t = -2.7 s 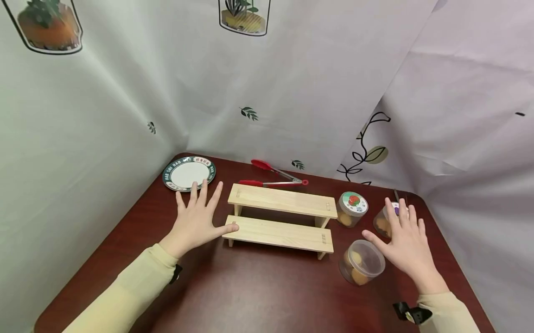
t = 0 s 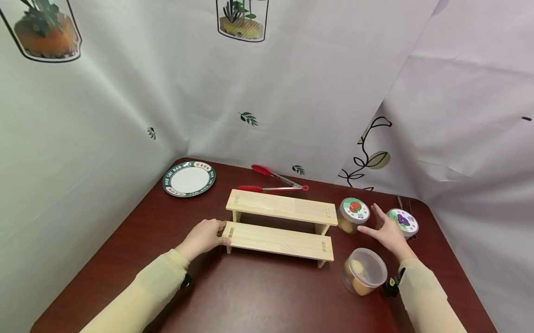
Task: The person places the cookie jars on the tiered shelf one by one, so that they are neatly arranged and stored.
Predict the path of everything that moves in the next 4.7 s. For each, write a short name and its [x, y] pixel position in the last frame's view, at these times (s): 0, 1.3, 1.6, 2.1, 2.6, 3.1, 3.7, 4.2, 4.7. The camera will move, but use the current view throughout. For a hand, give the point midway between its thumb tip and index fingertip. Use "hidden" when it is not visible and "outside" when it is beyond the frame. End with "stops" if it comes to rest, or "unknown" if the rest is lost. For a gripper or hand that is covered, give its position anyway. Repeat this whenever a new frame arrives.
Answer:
cookie jar with red flower lid: [353, 215] [352, 215] [352, 215] [355, 212] [362, 210] [367, 207] [357, 207] [335, 205] [315, 199]
right hand: [367, 216] [359, 215] [359, 215] [365, 212] [371, 210] [377, 207] [368, 206] [344, 203] [323, 197]

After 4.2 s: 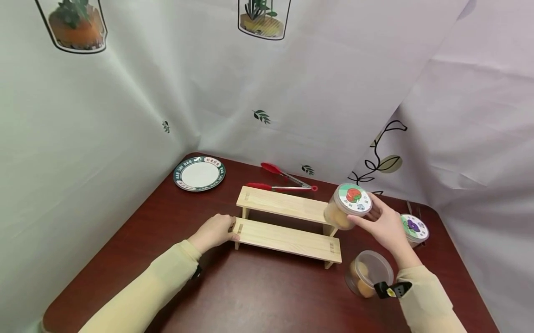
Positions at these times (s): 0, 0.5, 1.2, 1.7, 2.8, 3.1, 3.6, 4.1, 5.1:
cookie jar with red flower lid: [348, 206] [329, 200] [306, 194] [292, 192] [285, 191] stops
right hand: [356, 205] [335, 198] [311, 191] [296, 188] [287, 186] [287, 186] [286, 187] [302, 189] [353, 201]

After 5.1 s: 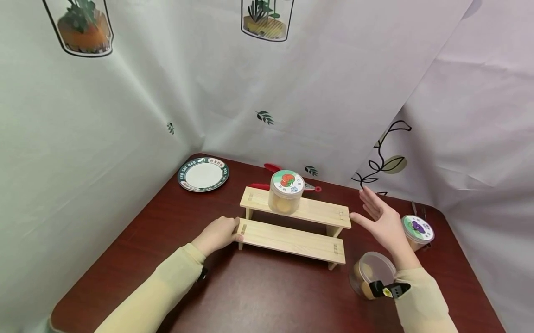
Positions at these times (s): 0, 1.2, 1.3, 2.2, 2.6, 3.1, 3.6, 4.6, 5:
right hand: [357, 201] [406, 221] [409, 222] [432, 232] [434, 234] [431, 233] [428, 234] [432, 231] [428, 223]

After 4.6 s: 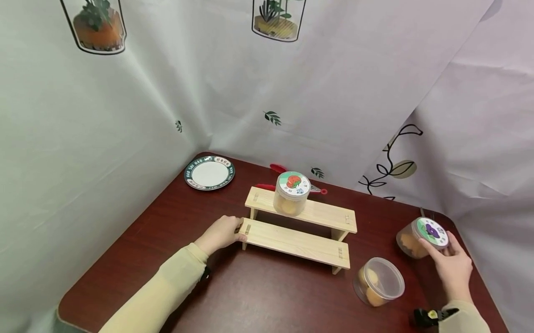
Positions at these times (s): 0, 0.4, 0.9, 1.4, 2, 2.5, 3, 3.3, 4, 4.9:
cookie jar with purple flower lid: [422, 238] [419, 230] [402, 220] [382, 213] [353, 208] [334, 203] stops
right hand: [440, 238] [437, 230] [419, 219] [397, 211] [365, 204] [342, 199] [338, 197] [338, 197] [347, 204] [374, 248]

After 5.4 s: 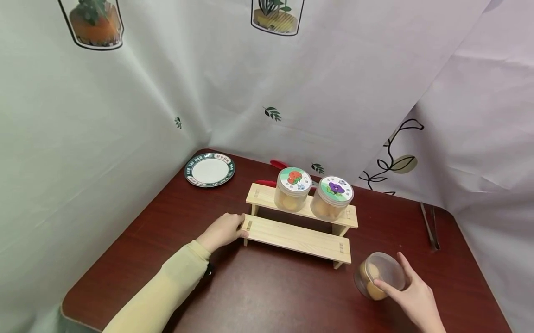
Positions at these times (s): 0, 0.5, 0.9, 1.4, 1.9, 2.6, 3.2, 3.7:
cookie jar with plain clear lid: [379, 277] [380, 274] [384, 273] [382, 262] [369, 253] [333, 244] [308, 238] [294, 232]
right hand: [390, 269] [387, 272] [392, 271] [391, 260] [376, 249] [339, 240] [311, 233] [296, 228]

